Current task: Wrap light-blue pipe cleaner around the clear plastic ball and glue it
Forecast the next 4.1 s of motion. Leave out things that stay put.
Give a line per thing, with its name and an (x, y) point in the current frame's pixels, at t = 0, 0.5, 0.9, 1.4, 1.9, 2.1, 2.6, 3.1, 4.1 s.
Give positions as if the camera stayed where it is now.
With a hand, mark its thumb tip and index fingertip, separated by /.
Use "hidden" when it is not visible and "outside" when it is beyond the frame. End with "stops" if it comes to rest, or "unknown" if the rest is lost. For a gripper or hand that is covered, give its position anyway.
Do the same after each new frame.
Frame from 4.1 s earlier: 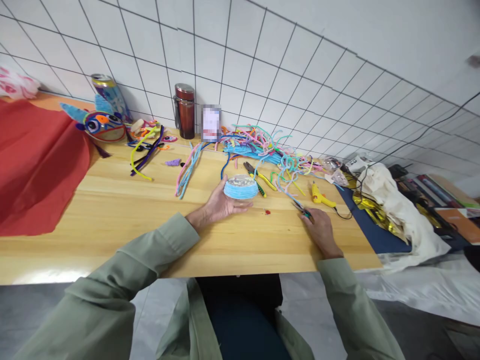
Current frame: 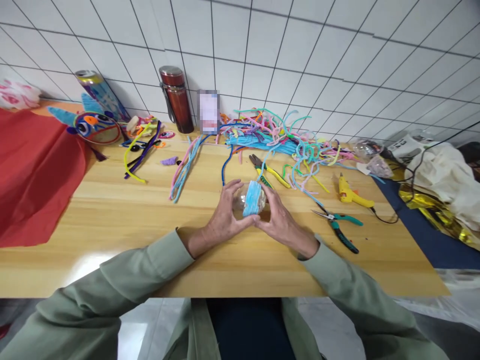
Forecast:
clear plastic ball with light-blue wrapping: (251, 200) (250, 203) (247, 208) (247, 210) (249, 211) (248, 210) (250, 208) (250, 208) (256, 214)
teal-handled needle-nose pliers: (334, 220) (334, 220) (334, 220) (336, 220) (341, 220) (353, 220) (351, 205) stops
left hand: (257, 217)/(244, 185) (253, 217)/(250, 189) (251, 215)/(247, 190) (251, 213)/(248, 194) (250, 214)/(249, 193) (250, 214)/(249, 193) (254, 217)/(250, 191) (255, 223)/(250, 191) (261, 238)/(259, 198)
right hand: (250, 218)/(261, 182) (251, 223)/(257, 189) (253, 226)/(253, 190) (330, 228)/(334, 205) (339, 228)/(339, 215) (351, 230)/(350, 216) (319, 223)/(320, 201) (256, 227)/(258, 192) (264, 229)/(260, 199)

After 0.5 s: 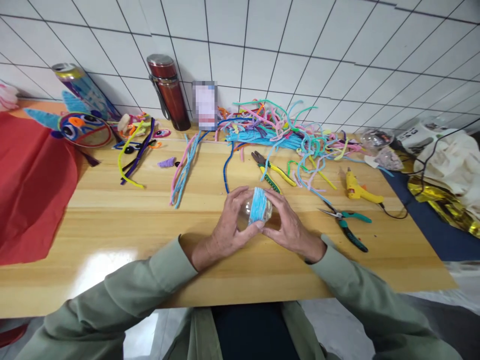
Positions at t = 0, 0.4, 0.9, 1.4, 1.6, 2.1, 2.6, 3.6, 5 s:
clear plastic ball with light-blue wrapping: (257, 207) (253, 212) (253, 214) (256, 216) (255, 215) (256, 214) (255, 212) (263, 219) (259, 208)
teal-handled needle-nose pliers: (342, 218) (342, 218) (345, 219) (351, 219) (363, 220) (370, 214) stops
left hand: (260, 223)/(256, 194) (258, 220)/(253, 194) (257, 218)/(253, 198) (257, 219)/(255, 198) (257, 219)/(255, 198) (261, 223)/(256, 195) (262, 229)/(256, 194) (270, 243)/(267, 203) (268, 233)/(255, 191)
right hand: (257, 226)/(263, 192) (259, 229)/(259, 194) (337, 226)/(342, 203) (346, 226)/(346, 212) (358, 227)/(357, 213) (327, 224)/(329, 201) (263, 231)/(264, 195) (273, 235)/(266, 203) (265, 225)/(265, 192)

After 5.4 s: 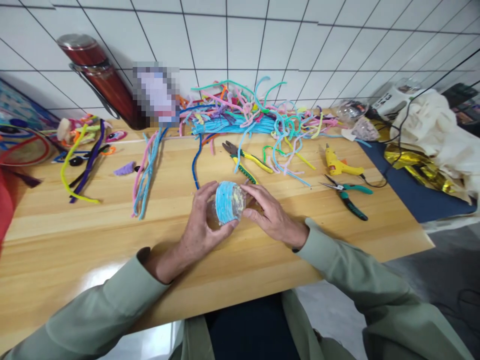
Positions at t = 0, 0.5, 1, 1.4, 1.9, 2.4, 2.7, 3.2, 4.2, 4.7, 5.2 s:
clear plastic ball with light-blue wrapping: (227, 203) (227, 201) (227, 200) (229, 200) (230, 202) (227, 198) (226, 201) (229, 212) stops
light-blue pipe cleaner: (289, 170) (289, 170) (289, 170) (276, 158) (298, 141) (300, 145) (300, 143) (288, 143) (262, 132) (257, 144) (276, 152)
left hand: (234, 219)/(218, 185) (234, 217)/(217, 185) (236, 216)/(217, 184) (236, 215)/(218, 185) (237, 217)/(220, 186) (232, 211)/(216, 183) (223, 210)/(211, 184) (214, 209)/(214, 191) (260, 164)/(255, 172) (245, 167)/(249, 166) (243, 151)/(239, 160)
right hand: (243, 213)/(237, 186) (247, 205)/(242, 187) (297, 157)/(292, 157) (278, 161)/(279, 166) (305, 137)/(303, 141) (298, 142)/(299, 140) (299, 146)/(298, 148) (286, 146)/(287, 148) (252, 140)/(259, 144) (256, 141)/(252, 144) (274, 152)/(287, 167)

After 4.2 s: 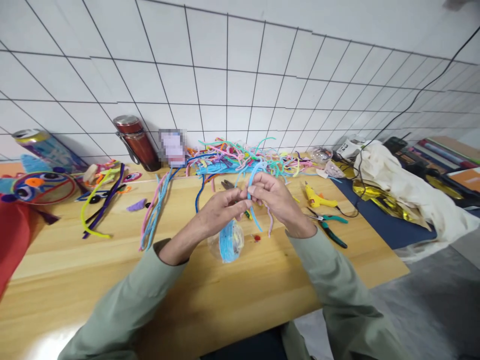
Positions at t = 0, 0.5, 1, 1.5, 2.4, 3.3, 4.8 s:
light-blue pipe cleaner: (251, 182) (249, 188) (265, 190) (258, 183) (258, 197) (271, 204) (245, 186)
left hand: (251, 203)/(248, 209) (241, 205)/(244, 204) (239, 194)/(236, 200) (232, 188)/(230, 195) (261, 224)/(240, 235) (276, 216)/(262, 239) (255, 190)/(264, 213)
right hand: (245, 188)/(250, 189) (248, 187)/(245, 189) (263, 190)/(275, 201) (254, 188)/(258, 194) (257, 175)/(255, 181) (261, 182)/(267, 202) (251, 176)/(266, 179)

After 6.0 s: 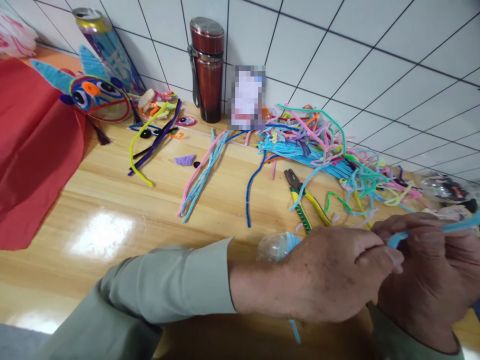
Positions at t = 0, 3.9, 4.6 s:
light-blue pipe cleaner: (397, 239) outside outside
left hand: (401, 251)/(370, 278) outside/(382, 355) outside/(326, 342)

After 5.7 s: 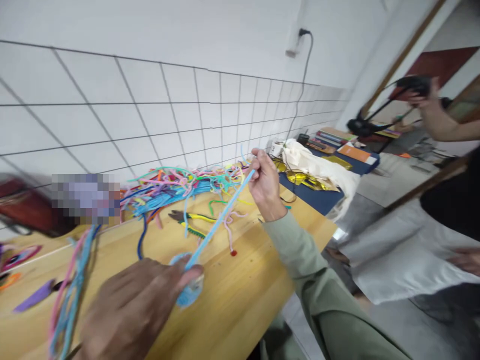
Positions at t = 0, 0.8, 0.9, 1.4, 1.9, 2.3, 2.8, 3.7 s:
light-blue pipe cleaner: (227, 209) (214, 202) (218, 197) (207, 232) (209, 255) (219, 255) (228, 262) (205, 243)
left hand: (178, 281)/(183, 272) (158, 266)/(166, 250) (160, 253)/(165, 248) (198, 255)/(207, 247) (223, 267)/(213, 288) (238, 280)/(224, 298) (252, 310)/(247, 321) (206, 254)/(225, 255)
right hand: (255, 147)/(253, 152) (250, 152)/(252, 154) (254, 149)/(255, 152) (206, 178)/(210, 184) (197, 186)/(201, 193) (199, 183)/(204, 192) (207, 170)/(210, 183) (205, 181)/(205, 190)

